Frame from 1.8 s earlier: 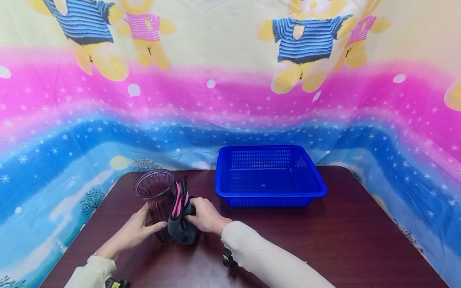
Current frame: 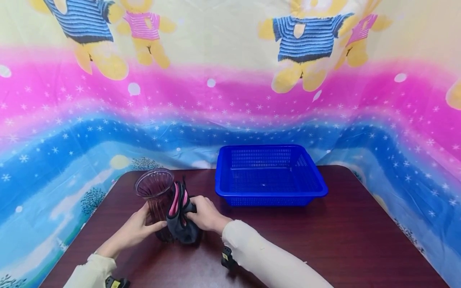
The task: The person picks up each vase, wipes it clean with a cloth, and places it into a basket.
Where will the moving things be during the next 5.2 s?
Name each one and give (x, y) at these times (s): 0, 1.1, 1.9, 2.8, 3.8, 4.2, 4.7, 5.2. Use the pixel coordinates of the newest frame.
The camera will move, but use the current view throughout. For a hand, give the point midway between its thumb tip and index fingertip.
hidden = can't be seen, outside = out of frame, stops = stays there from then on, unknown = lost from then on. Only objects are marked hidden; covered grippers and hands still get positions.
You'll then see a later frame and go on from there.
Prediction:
gray and pink cloth: (181, 214) (173, 204) (176, 207) (185, 217) (186, 218) (183, 216) (176, 208) (172, 202)
right hand: (187, 215) (177, 202) (182, 208) (191, 220) (191, 220) (188, 218) (182, 209) (178, 202)

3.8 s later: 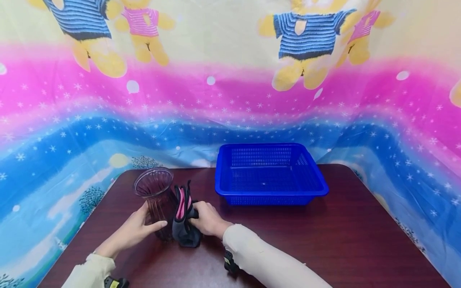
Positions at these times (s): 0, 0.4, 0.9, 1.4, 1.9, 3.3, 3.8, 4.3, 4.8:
gray and pink cloth: (185, 217) (182, 215) (176, 207) (171, 201) (171, 202) (181, 213) (184, 216) stops
right hand: (190, 220) (187, 217) (181, 208) (177, 201) (178, 202) (187, 214) (190, 219) (194, 222) (195, 222)

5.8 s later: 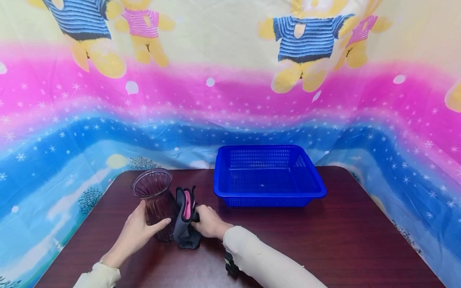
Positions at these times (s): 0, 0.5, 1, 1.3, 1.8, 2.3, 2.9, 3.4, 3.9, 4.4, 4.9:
gray and pink cloth: (187, 218) (187, 218) (187, 218) (187, 218) (186, 218) (184, 218) (182, 218) (178, 214) (172, 205) (169, 202) (173, 206)
right hand: (194, 224) (194, 224) (195, 224) (195, 225) (193, 224) (190, 222) (188, 221) (184, 215) (178, 206) (175, 202) (180, 207)

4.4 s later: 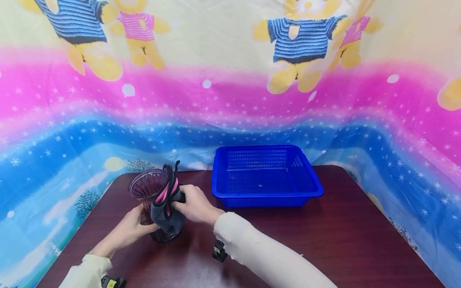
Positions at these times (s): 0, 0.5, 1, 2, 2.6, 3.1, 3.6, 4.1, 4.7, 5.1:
gray and pink cloth: (167, 203) (171, 207) (177, 213) (182, 218) (179, 217) (172, 209) (167, 204) (170, 206) (178, 216) (181, 219)
right hand: (173, 204) (178, 209) (182, 215) (188, 222) (184, 219) (178, 211) (173, 203) (176, 207) (184, 218) (187, 222)

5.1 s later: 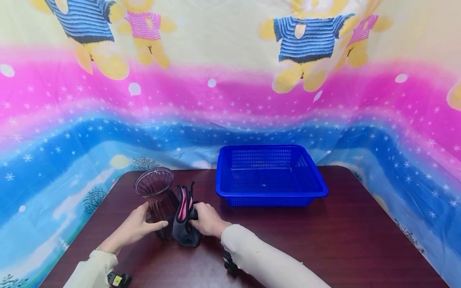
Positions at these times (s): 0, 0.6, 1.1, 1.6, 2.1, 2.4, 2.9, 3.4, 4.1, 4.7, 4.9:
gray and pink cloth: (185, 217) (183, 216) (175, 207) (171, 202) (174, 204) (178, 209) (182, 214) (186, 217) (185, 218) (177, 210) (175, 206)
right hand: (191, 220) (189, 218) (181, 207) (176, 201) (180, 205) (183, 209) (187, 216) (191, 221) (190, 220) (183, 211) (180, 207)

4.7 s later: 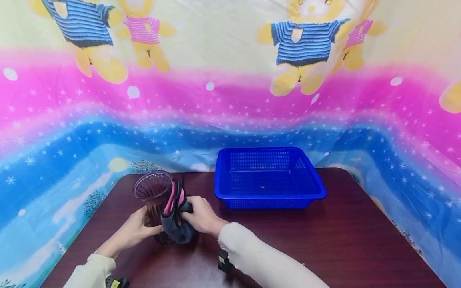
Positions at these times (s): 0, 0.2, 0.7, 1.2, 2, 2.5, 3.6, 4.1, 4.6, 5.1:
gray and pink cloth: (176, 213) (174, 209) (172, 204) (174, 207) (182, 217) (185, 219) (187, 222) (194, 224) (202, 227) (213, 230)
right hand: (182, 213) (179, 210) (176, 204) (179, 208) (187, 219) (191, 223) (194, 223) (202, 225) (209, 225) (219, 226)

